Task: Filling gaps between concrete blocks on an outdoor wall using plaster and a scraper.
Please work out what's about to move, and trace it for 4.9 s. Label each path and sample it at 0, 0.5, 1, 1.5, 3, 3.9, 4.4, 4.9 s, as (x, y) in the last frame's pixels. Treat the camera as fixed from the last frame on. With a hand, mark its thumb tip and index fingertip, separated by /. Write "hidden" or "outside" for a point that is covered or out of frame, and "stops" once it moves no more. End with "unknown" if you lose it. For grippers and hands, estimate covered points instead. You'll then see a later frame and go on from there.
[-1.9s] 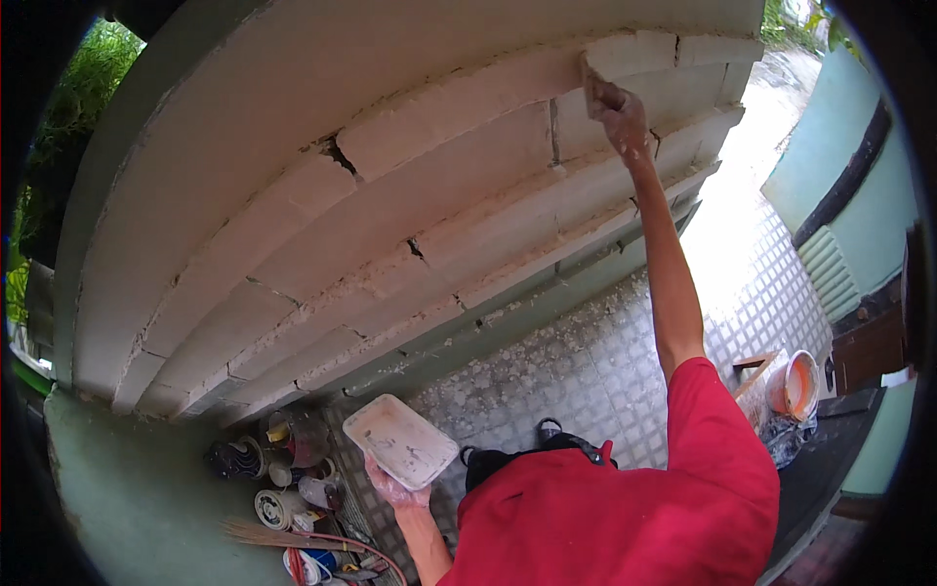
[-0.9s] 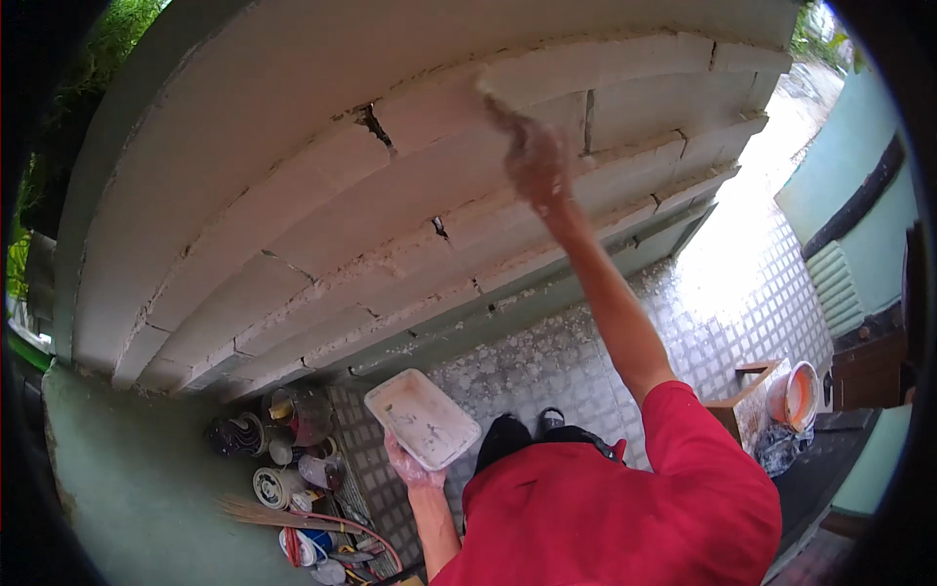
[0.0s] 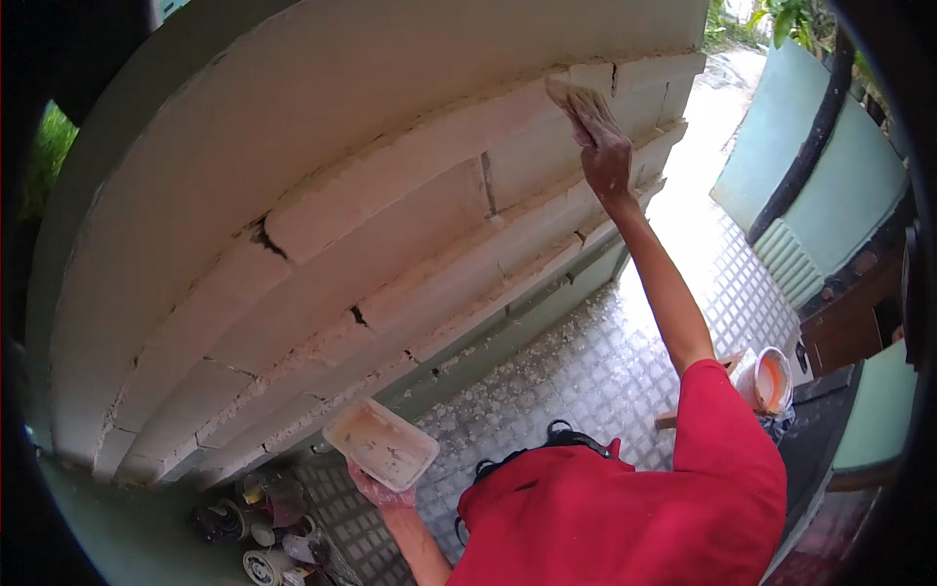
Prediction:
white rectangular plastic plaster tray: (381, 444) (444, 419) (470, 403) (469, 418) (468, 419) (475, 419) (468, 431) hidden
plaster-coated dark red flat scraper: (577, 105) (555, 125) (550, 106) (595, 95) (566, 127) (582, 120) (572, 107) (565, 128)
left hand: (346, 460)/(356, 428) (411, 442)/(412, 406) (433, 430)/(437, 392) (432, 443)/(439, 406) (436, 444)/(434, 406) (441, 439)/(441, 401) (435, 457)/(431, 420) unknown
right hand: (577, 128)/(576, 102) (553, 148)/(549, 120) (540, 125)/(534, 97) (597, 108)/(594, 103) (573, 143)/(557, 122) (580, 130)/(577, 108) (576, 133)/(565, 109) (569, 141)/(559, 119)

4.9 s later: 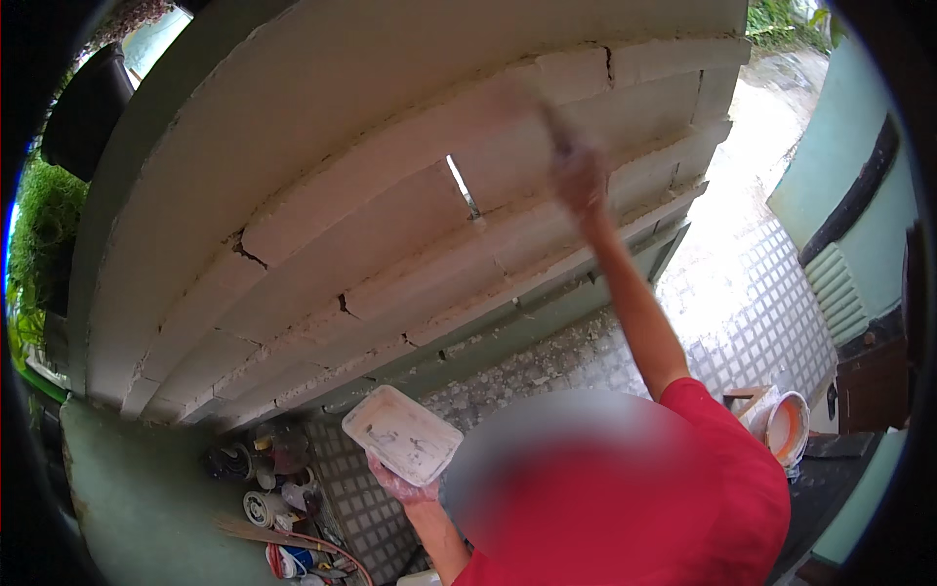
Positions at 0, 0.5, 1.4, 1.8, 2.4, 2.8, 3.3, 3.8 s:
white rectangular plastic plaster tray: hidden hidden (403, 425) (407, 428) (417, 417) (427, 415) (443, 382) (505, 357)
plaster-coated dark red flat scraper: (555, 125) (511, 113) (559, 149) (520, 119) (621, 96) (476, 130) (599, 207) (652, 75)
right hand: (559, 139)/(549, 114) (525, 140)/(516, 126) (566, 160)/(551, 128) (532, 148)/(516, 125) (624, 102)/(622, 102) (490, 162)/(474, 139) (599, 210)/(597, 196) (641, 93)/(636, 66)

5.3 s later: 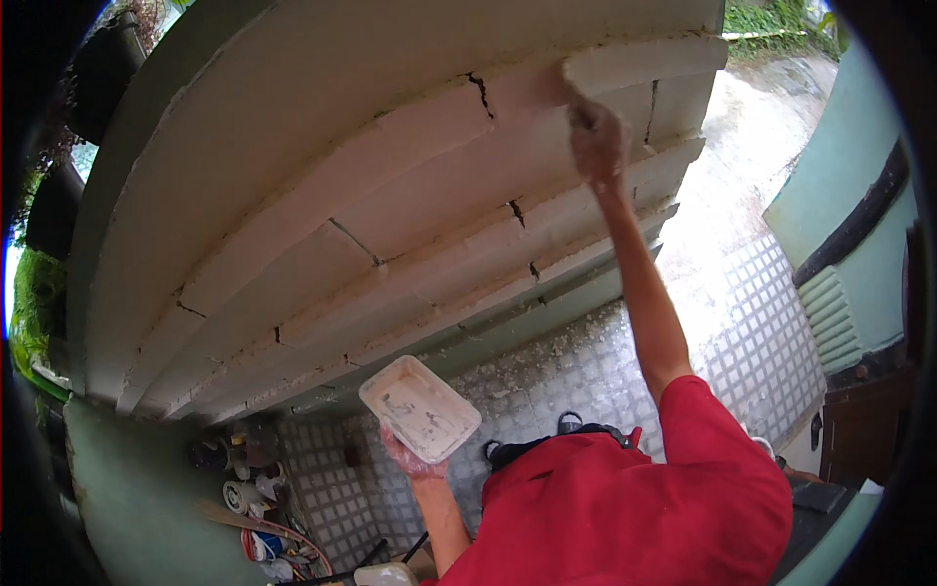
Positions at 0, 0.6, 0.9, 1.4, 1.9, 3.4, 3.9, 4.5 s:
white rectangular plastic plaster tray: (420, 409) (413, 413) (410, 412) (413, 408) (423, 399) (457, 402) (463, 399) (472, 402)
plaster-coated dark red flat scraper: (577, 95) (519, 139) (468, 120) (465, 141) (466, 368) (501, 367) (496, 370) (494, 378)
left hand: (377, 426)/(392, 392) (372, 432)/(386, 396) (369, 431)/(385, 395) (371, 426)/(389, 388) (372, 412)/(401, 372) (447, 413)/(444, 377) (455, 408)/(445, 373) (444, 407)/(464, 376)
right hand: (573, 119)/(568, 115) (520, 149)/(502, 123) (480, 150)/(455, 117) (477, 159)/(467, 148) (464, 356)/(467, 354) (500, 365)/(503, 349) (498, 365)/(491, 353) (498, 375)/(492, 360)

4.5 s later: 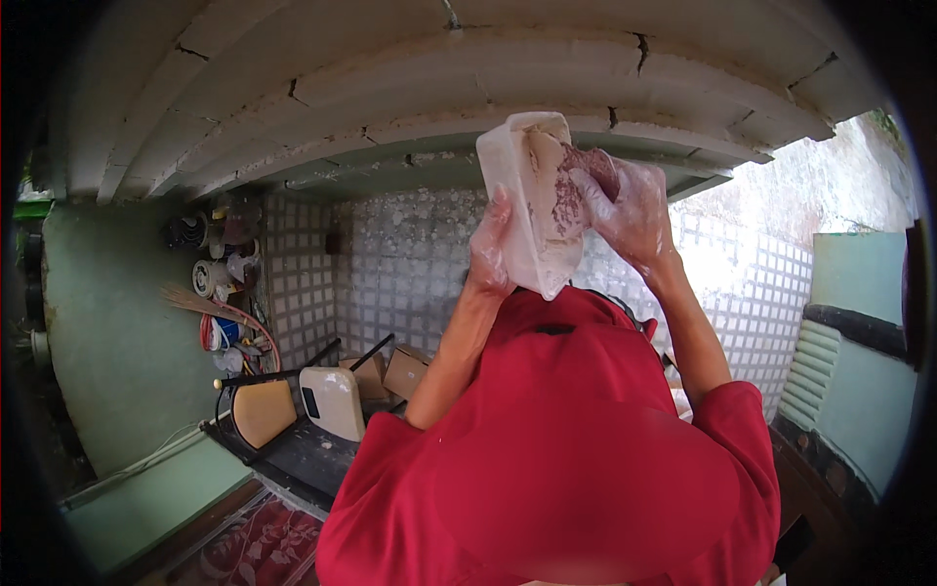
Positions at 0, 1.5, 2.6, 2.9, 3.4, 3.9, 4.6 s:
white rectangular plastic plaster tray: (529, 204) (531, 214) (542, 222) (548, 232) (551, 244) (553, 259) (510, 229)
plaster-coated dark red flat scraper: (571, 186) (571, 212) (585, 213) (584, 222) (574, 231) (580, 243) (714, 114)
left hand: (493, 194)/(529, 170) (467, 182)/(517, 159) (483, 218)/(531, 182) (481, 220)/(531, 183) (497, 227)/(537, 190) (490, 237)/(540, 210) (446, 221)/(492, 185)
right hand: (579, 183)/(576, 164) (568, 219)/(573, 195) (594, 198)/(595, 183) (587, 204)/(582, 194) (569, 226)/(574, 210) (574, 242)/(572, 218) (727, 142)/(710, 127)

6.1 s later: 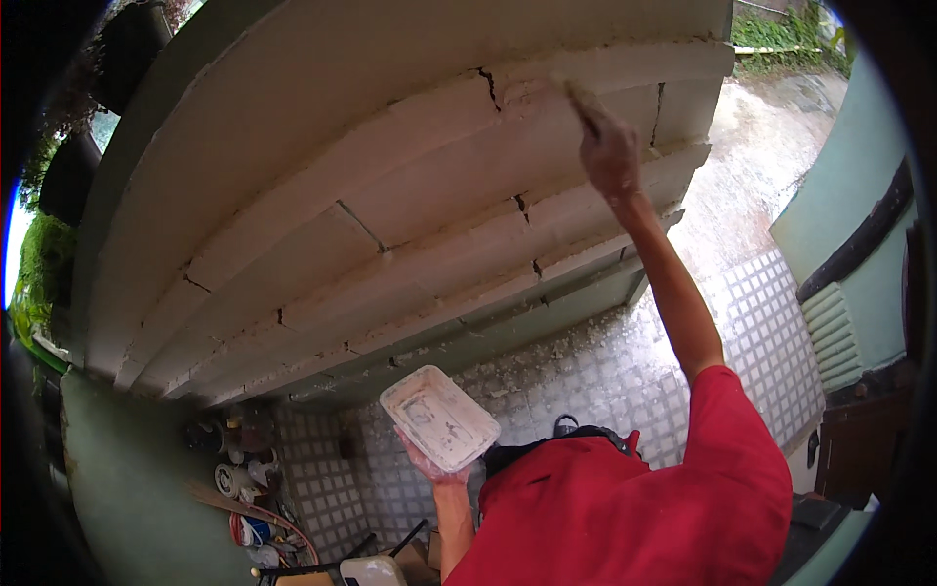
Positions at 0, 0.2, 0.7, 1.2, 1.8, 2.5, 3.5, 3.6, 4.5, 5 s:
white rectangular plastic plaster tray: (439, 419) (439, 418) (436, 413) (435, 416) hidden hidden (444, 405) (443, 399) (462, 394) (480, 392)
plaster-coated dark red flat scraper: (584, 107) (595, 86) (529, 113) (612, 81) (567, 103) (546, 101) (535, 115) (548, 118) (637, 91) (668, 98)
right hand: (574, 117)/(571, 90) (596, 99)/(595, 87) (534, 124)/(531, 110) (607, 95)/(603, 79) (577, 120)/(567, 105) (568, 120)/(552, 96) (558, 146)/(545, 108) (565, 145)/(559, 105) (646, 115)/(632, 88) (672, 114)/(659, 86)

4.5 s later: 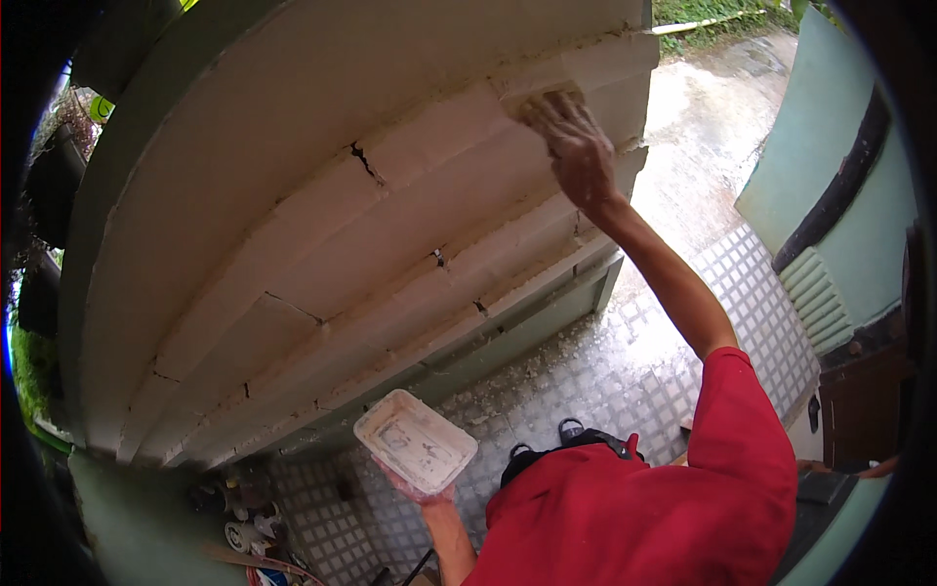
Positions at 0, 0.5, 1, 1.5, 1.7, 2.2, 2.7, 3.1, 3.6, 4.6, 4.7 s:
plaster-coated dark red flat scraper: (542, 107) (581, 105) (539, 90) (542, 95) (549, 95) (605, 76) (519, 105) (577, 80) (541, 110) (521, 150) (555, 138)
right hand: (557, 131)/(535, 105) (589, 121)/(567, 94) (559, 111)/(544, 82) (551, 116)/(522, 91) (550, 116)/(526, 92) (605, 83)/(598, 65) (531, 127)/(510, 109) (585, 113)/(570, 85) (551, 142)/(522, 112) (531, 174)/(507, 148) (564, 156)/(547, 127)

